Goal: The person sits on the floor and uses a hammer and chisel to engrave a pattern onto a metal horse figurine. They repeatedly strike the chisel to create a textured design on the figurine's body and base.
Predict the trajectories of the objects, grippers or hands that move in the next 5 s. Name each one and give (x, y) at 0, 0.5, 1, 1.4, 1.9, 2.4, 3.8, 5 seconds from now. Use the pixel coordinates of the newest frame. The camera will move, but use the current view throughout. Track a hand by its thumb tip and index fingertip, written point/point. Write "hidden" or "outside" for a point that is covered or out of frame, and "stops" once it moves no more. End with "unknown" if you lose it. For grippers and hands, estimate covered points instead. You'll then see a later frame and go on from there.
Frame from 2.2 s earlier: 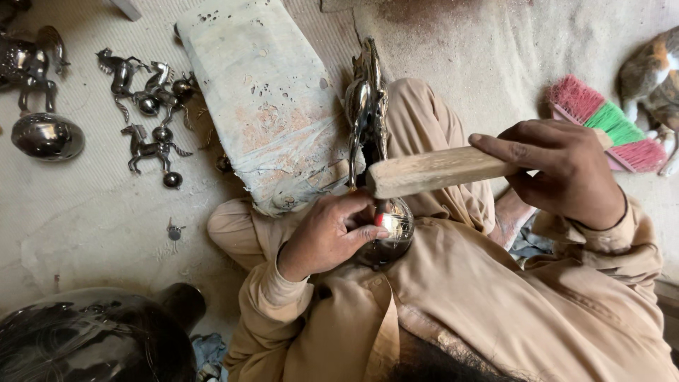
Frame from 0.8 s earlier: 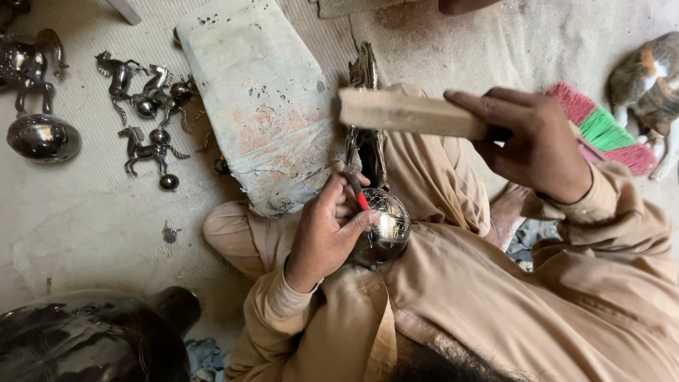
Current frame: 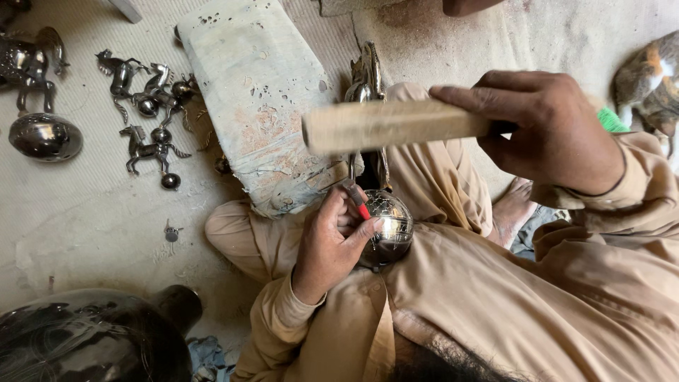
wooden mallet stick: (440, 119) (452, 128) (494, 139) (495, 142) (510, 150) (500, 152) (437, 108) (433, 116)
small chisel with red band: (362, 208) (364, 210) (367, 214) (369, 217) (374, 221) (376, 227) (349, 201) (340, 203)
left hand: (379, 219)/(365, 196) (380, 223)/(367, 202) (381, 224)/(371, 206) (383, 226)/(374, 207) (385, 232)/(380, 202) (383, 235)/(381, 216) (367, 216)/(355, 197) (352, 220)/(349, 191)
right hand: (484, 127)/(440, 94) (490, 140)/(459, 106) (492, 145)/(452, 132) (505, 152)/(468, 131) (515, 157)/(477, 140) (510, 159)/(479, 143) (460, 106)/(419, 91) (445, 114)/(402, 99)

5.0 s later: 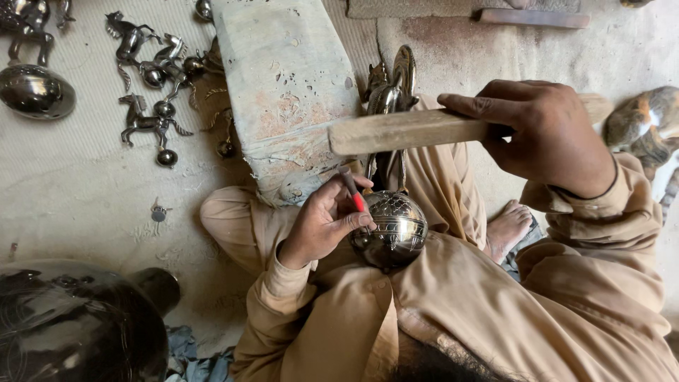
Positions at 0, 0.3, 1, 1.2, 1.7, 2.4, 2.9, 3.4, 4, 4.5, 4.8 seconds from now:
wooden mallet stick: (467, 124) (445, 112) (461, 124) (460, 130) (485, 160) (474, 124) (480, 138) (481, 137) (481, 138) (487, 134) (466, 133)
small chisel with red band: (356, 198) (357, 200) (354, 208) (357, 213) (370, 237) (366, 201) (361, 205) (364, 207) (364, 209) (364, 210) (366, 215)
left hand: (368, 217)/(366, 188) (370, 216)/(364, 196) (370, 221)/(357, 205) (372, 228)/(360, 213) (377, 245)/(376, 224) (374, 221)/(378, 194) (373, 222)/(372, 198) (373, 221)/(370, 202) (375, 227)/(372, 207) (376, 228)/(371, 208) (376, 232)/(369, 218)
right hand: (476, 125)/(442, 103) (469, 117)/(426, 87) (463, 115)/(418, 122) (475, 119)/(424, 116) (486, 155)/(457, 154) (492, 141)/(473, 99) (484, 138)/(456, 130) (480, 132)/(451, 125) (476, 139)/(444, 136) (483, 132)/(449, 127) (482, 133)/(464, 109)

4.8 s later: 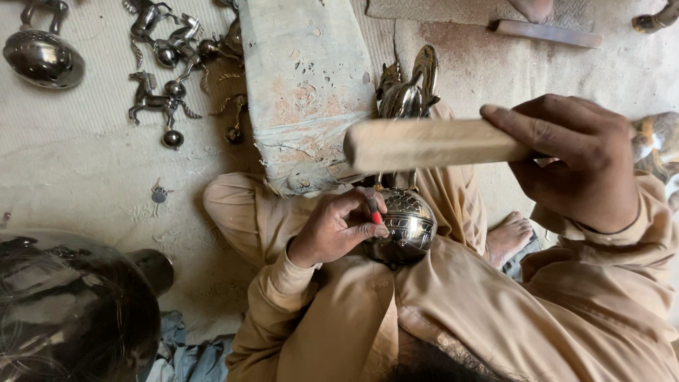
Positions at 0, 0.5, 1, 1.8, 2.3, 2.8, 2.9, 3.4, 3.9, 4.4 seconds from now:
wooden mallet stick: (488, 141) (500, 145) (477, 129) (447, 100) (458, 97) (441, 91) (475, 103) (477, 103) (458, 107) (472, 123)
small chisel with red band: (376, 215) (377, 222) (361, 198) (359, 199) (358, 202) (361, 204) (363, 205) (364, 208) (366, 213) (371, 222)
left hand: (384, 233)/(378, 219) (388, 238)/(381, 221) (376, 215)/(365, 191) (376, 211)/(363, 190) (377, 214)/(363, 194) (380, 217)/(366, 202) (378, 217)/(367, 199) (379, 221)/(371, 203) (381, 227)/(371, 210) (386, 233)/(374, 224)
right hand: (504, 142)/(490, 116) (522, 142)/(506, 116) (495, 130)/(469, 112) (455, 96)/(403, 105) (475, 91)/(424, 94) (469, 91)/(418, 69) (461, 99)/(413, 107) (490, 105)/(427, 98) (499, 113)/(441, 85) (502, 125)/(456, 106)

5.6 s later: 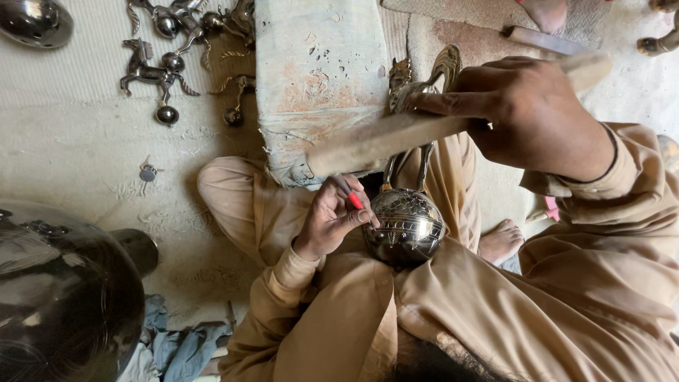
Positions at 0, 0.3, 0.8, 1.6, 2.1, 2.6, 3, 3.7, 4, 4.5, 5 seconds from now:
wooden mallet stick: (458, 115) (463, 108) (490, 119) (446, 90) (451, 101) (473, 102) (481, 109) hidden hidden hidden hidden
small chisel with red band: (353, 199) (361, 199) (366, 200) (356, 202) (357, 205) (361, 206) (333, 187) (354, 159) (363, 185) (375, 190) (368, 198)
large engraved metal horse on ball base: (412, 154) (412, 154) (412, 154) (412, 154) (412, 154) (412, 154) (412, 154) (412, 154) (454, 147) (465, 178) outside
left hand: (366, 214)/(355, 198) (371, 215)/(367, 195) (375, 219)/(377, 192) (374, 216)/(361, 197) (373, 218)/(362, 205) (374, 219)/(360, 207) (353, 199)/(341, 184) (359, 167)/(362, 179) (365, 192)/(368, 200) (371, 205)/(376, 199) (367, 211)/(382, 217)
right hand: (462, 110)/(420, 103) (483, 109)/(447, 91) (487, 110)/(436, 115) (437, 91)/(395, 103) (441, 92)/(394, 107) (463, 98)/(409, 109) (496, 121)/(482, 91) (482, 119)/(490, 105) (465, 70)/(437, 60) (474, 83)/(449, 85) (614, 259)/(604, 185)

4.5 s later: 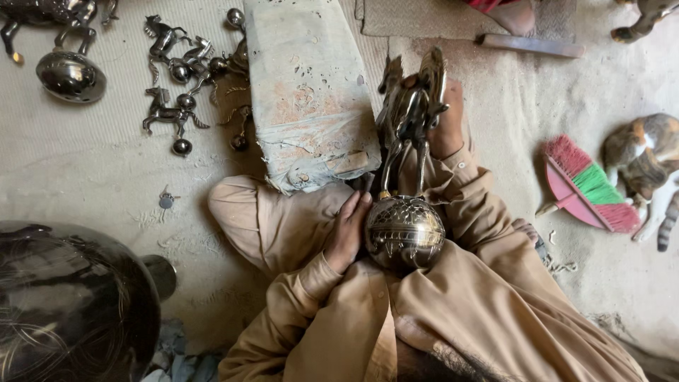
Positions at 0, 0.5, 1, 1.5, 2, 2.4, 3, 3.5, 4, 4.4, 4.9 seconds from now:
small chisel with red band: (366, 186) (352, 182) (267, 198) hidden hidden hidden (242, 90) (285, 167) (251, 159) (196, 107) (279, 164)
large engraved metal horse on ball base: (408, 127) (479, 144) (350, 95) (292, 41) (315, 54) (321, 61) (333, 67) (330, 59) (319, 63) (329, 69) (374, 91)
left hand: (364, 198)/(370, 195) (352, 192)/(369, 200) (273, 204)/(294, 204) (301, 187)/(314, 180) (363, 184)/(358, 174) (364, 186)/(359, 177) (241, 81)/(248, 71) (276, 157)/(271, 137) (246, 145)/(249, 135) (199, 95)/(210, 87) (313, 152)/(317, 142)
right hand: (429, 74)/(409, 80) (544, 167)/(521, 110) (479, 90)/(428, 80) (416, 37)/(391, 43) (399, 64)/(384, 60) (403, 68)/(385, 60) (407, 74)/(404, 70) (404, 74)/(405, 75) (396, 65)/(397, 59) (410, 55)/(403, 73) (443, 69)/(423, 84)

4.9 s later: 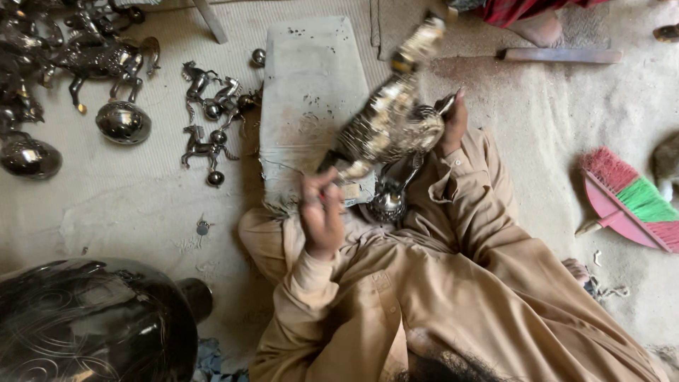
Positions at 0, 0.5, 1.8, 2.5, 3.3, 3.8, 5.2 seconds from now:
small chisel with red band: (301, 198) (394, 264) (246, 263) (242, 268) (237, 274) (234, 282) (248, 235)
large engraved metal horse on ball base: (384, 129) (415, 174) (340, 213) (327, 225) (332, 243) (329, 249) (295, 121)
left hand: (330, 187)/(334, 177) (409, 246)/(417, 232) (251, 254)/(251, 245) (250, 258)/(255, 249) (235, 260)/(239, 245) (236, 267)/(241, 252) (249, 224)/(251, 222)
right hand: (466, 88)/(446, 103) (469, 99)/(450, 110) (438, 179)/(434, 187) (406, 194)/(415, 208) (406, 246)/(406, 245) (386, 243)/(358, 223) (348, 148)/(338, 126)

